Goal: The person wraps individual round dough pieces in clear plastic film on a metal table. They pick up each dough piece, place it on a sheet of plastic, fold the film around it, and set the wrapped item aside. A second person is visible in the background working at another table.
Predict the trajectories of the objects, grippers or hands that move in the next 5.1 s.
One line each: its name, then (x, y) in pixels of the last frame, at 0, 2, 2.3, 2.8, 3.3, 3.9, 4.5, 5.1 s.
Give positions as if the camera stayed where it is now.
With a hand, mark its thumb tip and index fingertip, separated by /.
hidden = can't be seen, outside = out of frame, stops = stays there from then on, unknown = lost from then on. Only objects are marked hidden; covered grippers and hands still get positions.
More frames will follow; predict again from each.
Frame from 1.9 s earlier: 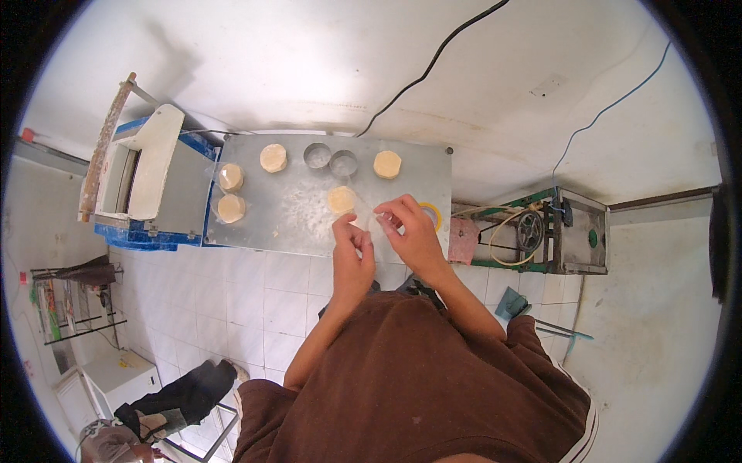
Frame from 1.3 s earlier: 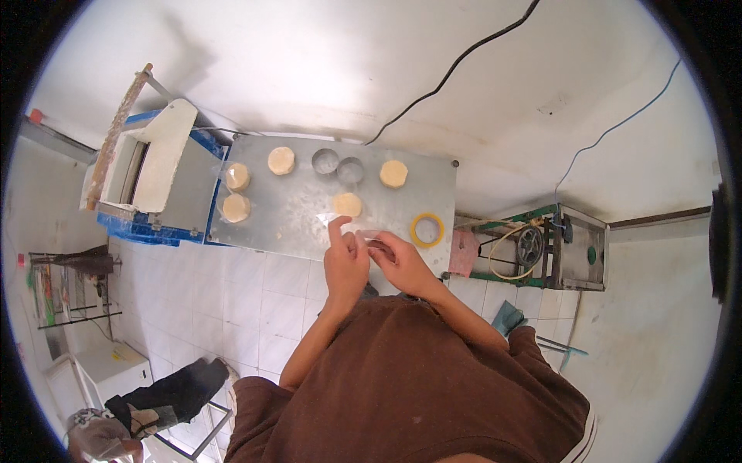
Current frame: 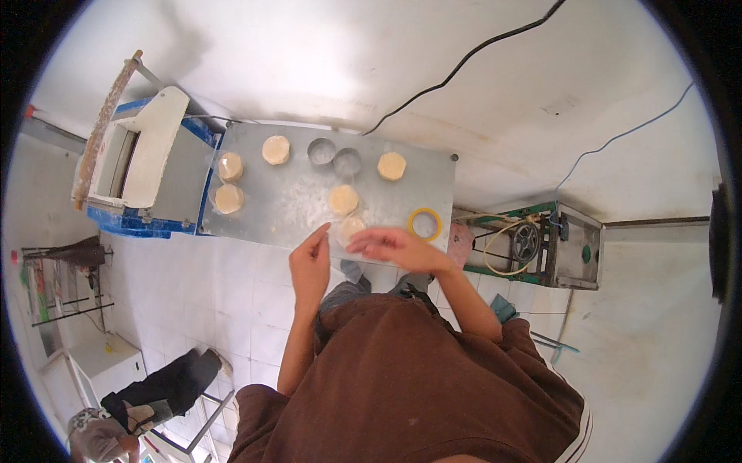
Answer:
clear plastic bag: (345, 237) (272, 280) (278, 291) (333, 312) (392, 281) (403, 275) (401, 287) (403, 288)
round stack of dough wrappers: (392, 166) (390, 174) (390, 182) (400, 242) (400, 247) (405, 248) (399, 260) (392, 264)
left hand: (325, 238)/(326, 226) (263, 273)/(263, 266) (264, 280)/(263, 271) (326, 304)/(322, 309) (393, 275)/(387, 281) (406, 259)/(400, 271) (378, 270)/(382, 266) (381, 265)/(384, 272)
right hand: (371, 253)/(354, 240) (377, 166)/(381, 158) (377, 173)/(379, 172) (393, 223)/(394, 221) (397, 235)/(399, 224) (401, 241)/(402, 227) (392, 258)/(390, 239) (388, 260)/(387, 246)

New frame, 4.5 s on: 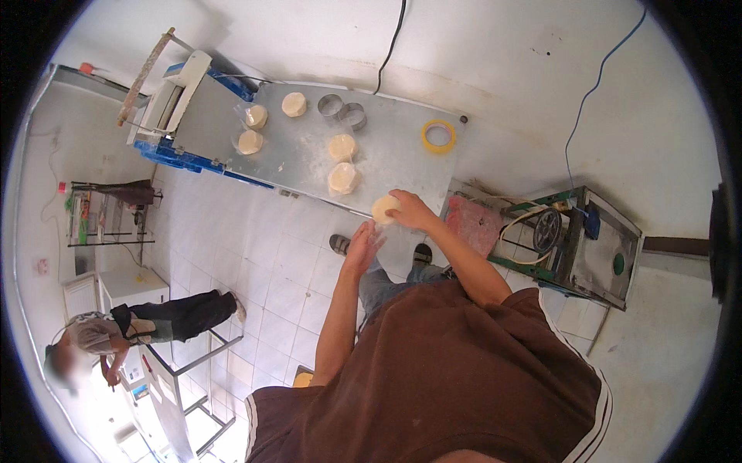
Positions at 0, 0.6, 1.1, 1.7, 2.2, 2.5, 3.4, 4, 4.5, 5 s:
clear plastic bag: (392, 245) (394, 247) (393, 245) (373, 242) (382, 242) (384, 239) (353, 239) (366, 250) stops
round stack of dough wrappers: (385, 210) (380, 215) (376, 216) (357, 213) (369, 212) (375, 210) (405, 213) (370, 226) (380, 240) (380, 235)
left hand: (369, 221)/(377, 221) (375, 218)/(377, 226) (373, 217)/(375, 225) (352, 218)/(354, 228) (367, 220)/(367, 231) (367, 220)/(367, 230) (327, 224)/(327, 216) (346, 217)/(346, 214) (360, 222)/(361, 219) (357, 224)/(357, 215)
right hand: (387, 213)/(391, 195) (385, 216)/(388, 203) (382, 220)/(384, 204) (373, 202)/(366, 194) (373, 212)/(369, 203) (379, 210)/(375, 200) (404, 214)/(404, 199) (375, 241)/(370, 212) (386, 250)/(381, 228) (387, 246)/(382, 224)

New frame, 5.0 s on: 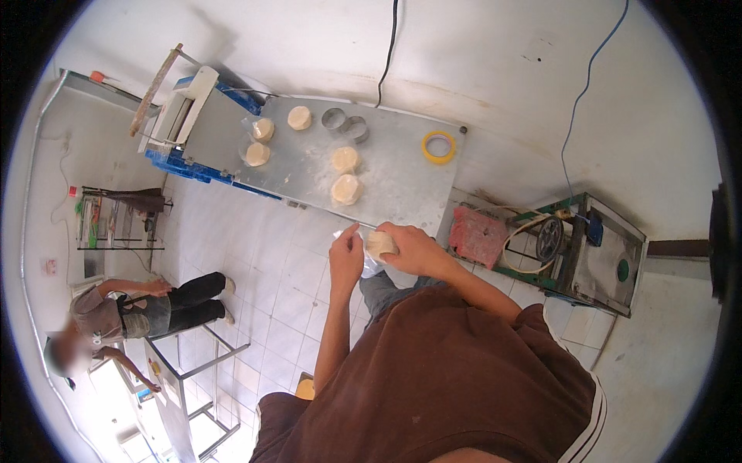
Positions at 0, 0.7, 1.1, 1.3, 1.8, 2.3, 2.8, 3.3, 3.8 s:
clear plastic bag: (369, 255) (368, 239) (359, 232) (363, 227) (377, 234) (388, 242) (389, 244) (387, 248) (387, 250)
round stack of dough wrappers: (379, 244) (380, 242) (369, 237) (363, 234) (378, 227) (383, 233) (385, 238) (386, 247) (385, 247)
left hand: (358, 234)/(358, 225) (366, 236)/(368, 226) (383, 233)/(383, 225) (395, 234)/(392, 227) (335, 221)/(342, 214) (349, 221)/(357, 218) (353, 226)/(362, 220) (357, 230)/(366, 226) (362, 236)/(367, 228)
right hand: (385, 256)/(381, 234) (385, 255)/(387, 228) (380, 250)/(390, 223) (378, 248)/(390, 215) (384, 238)/(402, 187) (393, 232)/(400, 188) (397, 242)/(398, 189) (397, 251)/(394, 196) (396, 251)/(394, 197)

